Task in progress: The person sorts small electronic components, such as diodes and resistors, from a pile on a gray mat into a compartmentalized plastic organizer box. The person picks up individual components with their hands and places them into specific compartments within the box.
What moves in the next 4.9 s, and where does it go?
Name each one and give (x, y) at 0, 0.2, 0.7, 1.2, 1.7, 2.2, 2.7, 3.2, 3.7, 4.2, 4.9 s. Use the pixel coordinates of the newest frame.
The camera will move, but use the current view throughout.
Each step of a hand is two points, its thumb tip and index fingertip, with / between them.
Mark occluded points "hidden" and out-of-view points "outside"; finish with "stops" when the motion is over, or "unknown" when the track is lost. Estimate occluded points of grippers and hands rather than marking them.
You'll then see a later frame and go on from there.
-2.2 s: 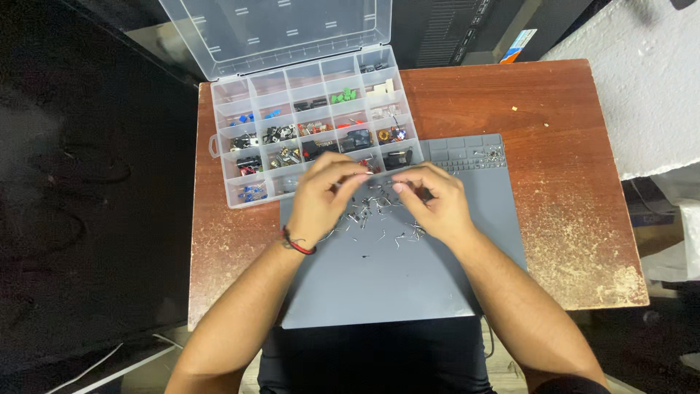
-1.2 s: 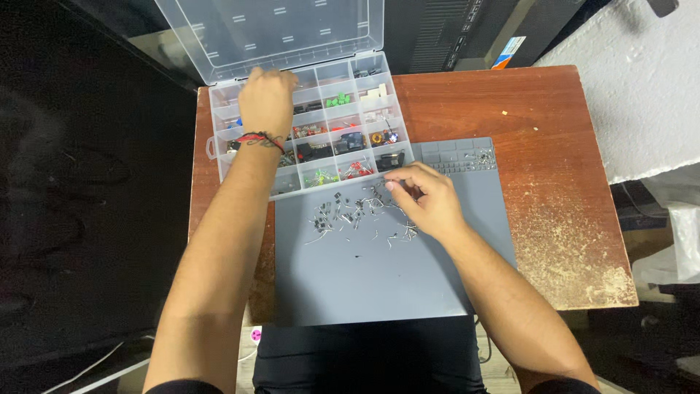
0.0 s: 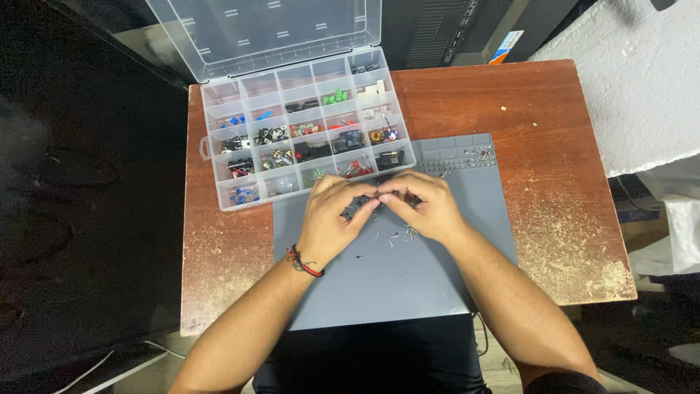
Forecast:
small wire-lead diode: (378, 194) (377, 193) (375, 197) (378, 194) (375, 196) (380, 198) (378, 195) (380, 195) (377, 193) (379, 197) (342, 182)
left hand: (376, 200)/(375, 189) (373, 198)/(374, 189) (372, 199)/(370, 197) (373, 198)/(375, 195) (373, 200)/(373, 200) (377, 200)/(376, 196) (375, 200)/(376, 192) (375, 199)/(374, 193) (373, 197)/(375, 194) (375, 199)/(379, 192) (340, 182)/(338, 190)

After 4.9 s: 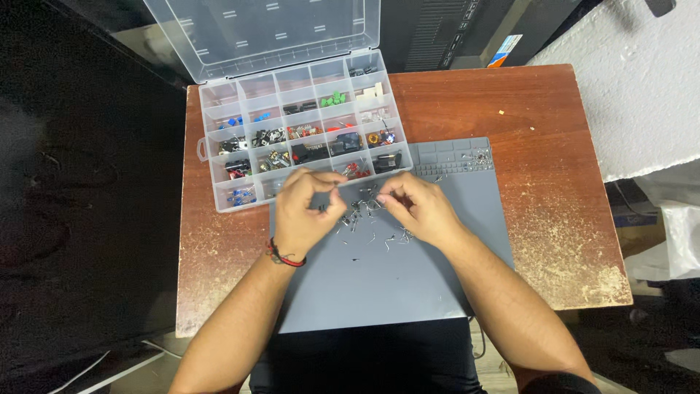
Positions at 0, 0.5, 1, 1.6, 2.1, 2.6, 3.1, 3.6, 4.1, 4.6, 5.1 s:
left hand: (336, 186)/(334, 193) (289, 92)/(291, 90) (276, 90)/(298, 84) (375, 192)/(378, 183) (357, 181)/(358, 178) (348, 179)/(359, 171) (364, 186)/(373, 177) (369, 192)/(379, 186) (365, 188)/(369, 176) stops
right hand: (382, 198)/(384, 192) (386, 195)/(385, 192) (387, 191)/(390, 192) (391, 188)/(388, 182) (378, 197)/(377, 196) (386, 209)/(387, 206) (385, 199)/(388, 200) (381, 200)/(394, 196) (381, 207)/(372, 203) (376, 209)/(377, 205) (381, 209)/(384, 210)

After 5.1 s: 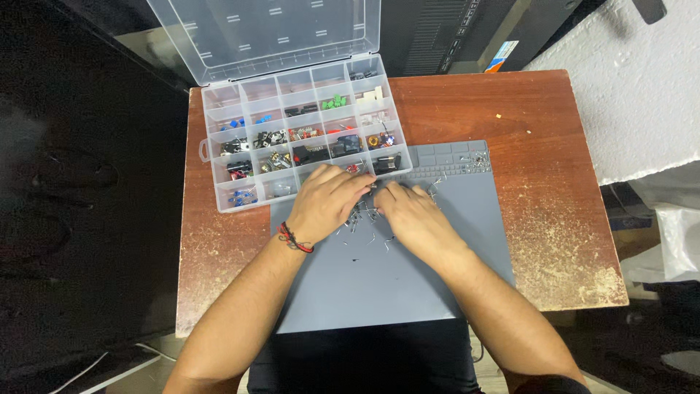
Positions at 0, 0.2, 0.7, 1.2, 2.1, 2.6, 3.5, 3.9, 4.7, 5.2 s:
left hand: (366, 188)/(373, 178) (365, 187)/(372, 179) (366, 191)/(372, 178) (367, 193)/(372, 177) (368, 192)/(371, 178) (361, 184)/(369, 178) (276, 94)/(291, 96) (333, 139)/(336, 129) (373, 191)/(373, 176) (375, 194)/(371, 181)
right hand: (381, 210)/(384, 212) (383, 210)/(385, 211) (381, 197)/(381, 195) (381, 195)/(380, 192) (376, 192)/(372, 184) (381, 188)/(378, 182) (388, 181)/(386, 177) (388, 177)/(385, 171) (376, 195)/(379, 179) (374, 194)/(377, 179)

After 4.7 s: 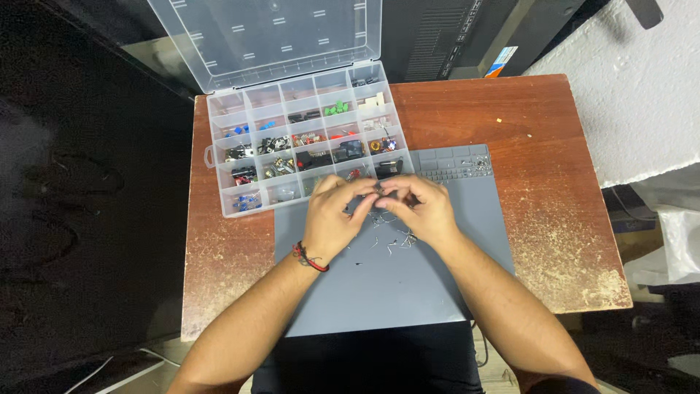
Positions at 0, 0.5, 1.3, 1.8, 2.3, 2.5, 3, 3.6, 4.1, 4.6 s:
left hand: (375, 195)/(375, 181) (377, 197)/(373, 185) (378, 198)/(372, 187) (381, 203)/(377, 184) (371, 195)/(375, 181) (365, 192)/(366, 182) (373, 199)/(369, 185) (379, 204)/(374, 186) (370, 195)/(370, 183) (323, 139)/(328, 134)

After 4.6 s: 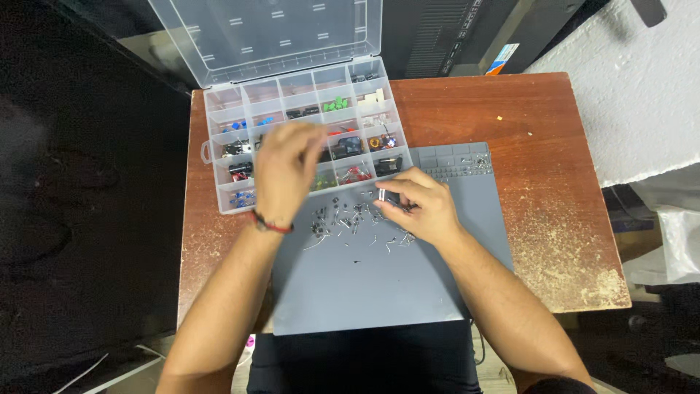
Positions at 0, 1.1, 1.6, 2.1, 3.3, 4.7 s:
small silver-lead diodes: (382, 194) (381, 187) (383, 186) (390, 175) (381, 182) (287, 86)
left hand: (322, 135)/(327, 130) (276, 97)/(286, 92) (354, 167)/(355, 156) (388, 182)/(394, 164) (374, 188)/(377, 178) (288, 110)/(290, 95)
right hand: (378, 199)/(378, 186) (378, 193)/(378, 179) (383, 190)/(381, 176) (394, 182)/(388, 172) (388, 186)/(382, 178) (387, 184)/(383, 184)

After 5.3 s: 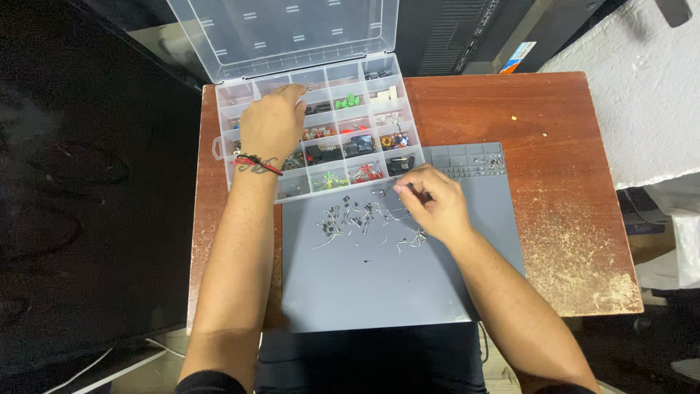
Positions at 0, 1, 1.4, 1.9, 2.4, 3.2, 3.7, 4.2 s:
left hand: (301, 108)/(303, 95) (385, 192)/(393, 188) (384, 191)/(390, 187) (386, 192)/(390, 189) (384, 193)/(390, 191) (374, 185)/(379, 184) (294, 87)/(296, 85) (303, 102)/(309, 99)
right hand: (400, 184)/(397, 183) (395, 197)/(397, 183) (400, 190)/(398, 184) (400, 190)/(398, 186) (402, 191)/(396, 195) stops

